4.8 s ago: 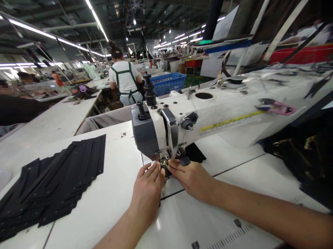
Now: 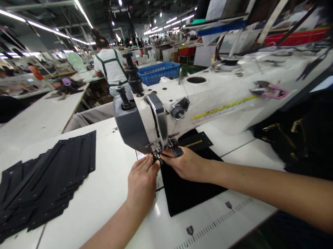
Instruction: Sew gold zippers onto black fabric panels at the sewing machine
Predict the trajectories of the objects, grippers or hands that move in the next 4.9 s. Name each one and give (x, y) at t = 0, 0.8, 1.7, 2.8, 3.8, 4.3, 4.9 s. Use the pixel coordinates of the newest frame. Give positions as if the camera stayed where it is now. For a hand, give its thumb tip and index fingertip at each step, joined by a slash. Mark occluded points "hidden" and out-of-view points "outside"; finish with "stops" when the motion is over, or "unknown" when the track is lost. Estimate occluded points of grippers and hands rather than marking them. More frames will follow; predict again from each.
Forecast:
black fabric panel with gold zipper: (187, 181) (186, 180) (186, 177) (214, 196) (228, 231) outside hidden
left hand: (157, 168)/(160, 165) (156, 162)/(158, 165) (157, 164)/(157, 160) (192, 229)/(189, 207) (244, 202)/(241, 205) (266, 231)/(244, 232) unknown
right hand: (169, 163)/(160, 163) (168, 161)/(162, 162) (168, 161)/(162, 161) (245, 167)/(242, 168) (253, 187)/(250, 195) (255, 201)/(255, 214) unknown

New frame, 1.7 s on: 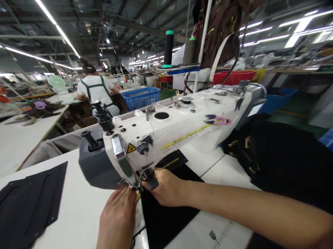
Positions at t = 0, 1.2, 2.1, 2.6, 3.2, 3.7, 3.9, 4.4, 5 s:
black fabric panel with gold zipper: (169, 207) (196, 227) outside outside hidden hidden hidden hidden hidden
left hand: (136, 197)/(138, 192) outside (218, 231)/(219, 234) outside unknown
right hand: (150, 191)/(144, 192) (220, 186)/(218, 187) (222, 212)/(224, 220) (224, 229)/(228, 244) unknown

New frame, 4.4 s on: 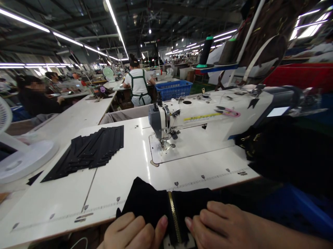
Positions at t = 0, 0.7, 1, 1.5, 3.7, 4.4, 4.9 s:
black fabric panel with gold zipper: (172, 211) (147, 228) (142, 213) (139, 204) hidden hidden hidden
black fabric panel with gold zipper: hidden hidden hidden hidden hidden (292, 145) (181, 164)
left hand: (158, 216)/(165, 224) (135, 218)/(142, 218) (128, 196)/(138, 197) (125, 196)/(135, 193) unknown
right hand: (196, 232)/(191, 231) (148, 202)/(159, 212) (136, 183)/(151, 187) (135, 185)/(147, 186) unknown

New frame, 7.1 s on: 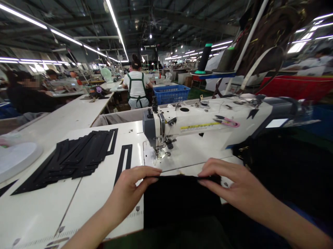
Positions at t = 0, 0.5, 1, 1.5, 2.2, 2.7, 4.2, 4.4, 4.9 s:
black fabric panel with gold zipper: (181, 199) (172, 190) (183, 184) (186, 182) (183, 184) (182, 184) (187, 183) (186, 181) (183, 175)
black slotted zipper facing strip: (124, 163) (124, 163) (124, 163) (124, 163) (124, 163) (134, 189) (166, 192) (167, 187) (161, 177)
left hand: (155, 179)/(163, 177) (155, 201)/(152, 178) (175, 204)/(162, 165) (172, 203)/(163, 166) (153, 199)/(147, 171) (128, 235)/(140, 195) (157, 174)/(161, 171) (156, 175)/(161, 171) (151, 177)/(161, 166)
right hand: (205, 182)/(204, 185) (179, 187)/(176, 180) (189, 162)/(191, 161) (168, 178)/(162, 165) (166, 181)/(161, 167) (166, 174)/(159, 165) (169, 176)/(160, 165) (169, 174)/(161, 162) (170, 177)/(163, 161)

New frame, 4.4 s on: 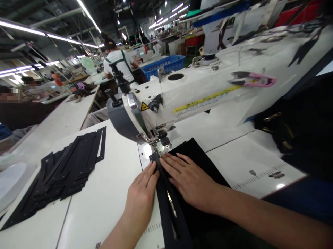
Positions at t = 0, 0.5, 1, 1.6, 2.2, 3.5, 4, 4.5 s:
black fabric panel with gold zipper: (195, 183) (191, 171) (190, 172) (192, 181) (195, 183) (189, 166) stops
black slotted zipper facing strip: (171, 197) (154, 187) (154, 187) (168, 193) (169, 193) (158, 187) (151, 179) (151, 183)
left hand: (154, 182)/(161, 173) (149, 183)/(160, 168) (150, 182)/(163, 168) (153, 181)/(161, 172) (156, 182)/(161, 172) (152, 173)/(162, 163) unknown
right hand: (171, 177)/(158, 163) (173, 180)/(161, 161) (172, 180)/(162, 160) (171, 181)/(157, 164) (172, 181)/(155, 166) (168, 173)/(159, 156) (170, 176)/(161, 154) (171, 172)/(164, 152)

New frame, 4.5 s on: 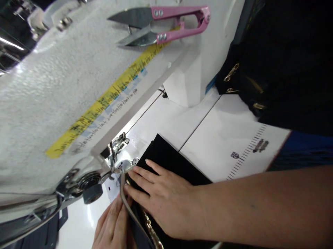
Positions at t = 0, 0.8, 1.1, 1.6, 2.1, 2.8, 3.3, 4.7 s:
black fabric panel with gold zipper: (166, 180) (166, 194) (164, 191) (160, 191) (161, 192) (162, 183) (153, 196) (151, 182)
black slotted zipper facing strip: (136, 221) (146, 227) (143, 221) (143, 221) (145, 225) (142, 214) (133, 226) (130, 206)
left hand: (122, 221)/(130, 198) (121, 213)/(128, 195) (121, 210)/(128, 191) (119, 212)/(128, 192) (118, 213)/(127, 192) (122, 199)/(127, 191) (121, 222)/(128, 205) (126, 212)/(130, 199)
right hand: (143, 211)/(126, 185) (143, 198)/(124, 191) (145, 195)/(124, 190) (146, 196)/(125, 191) (145, 196)/(126, 186) (134, 197)/(120, 187) outside outside/(144, 240)

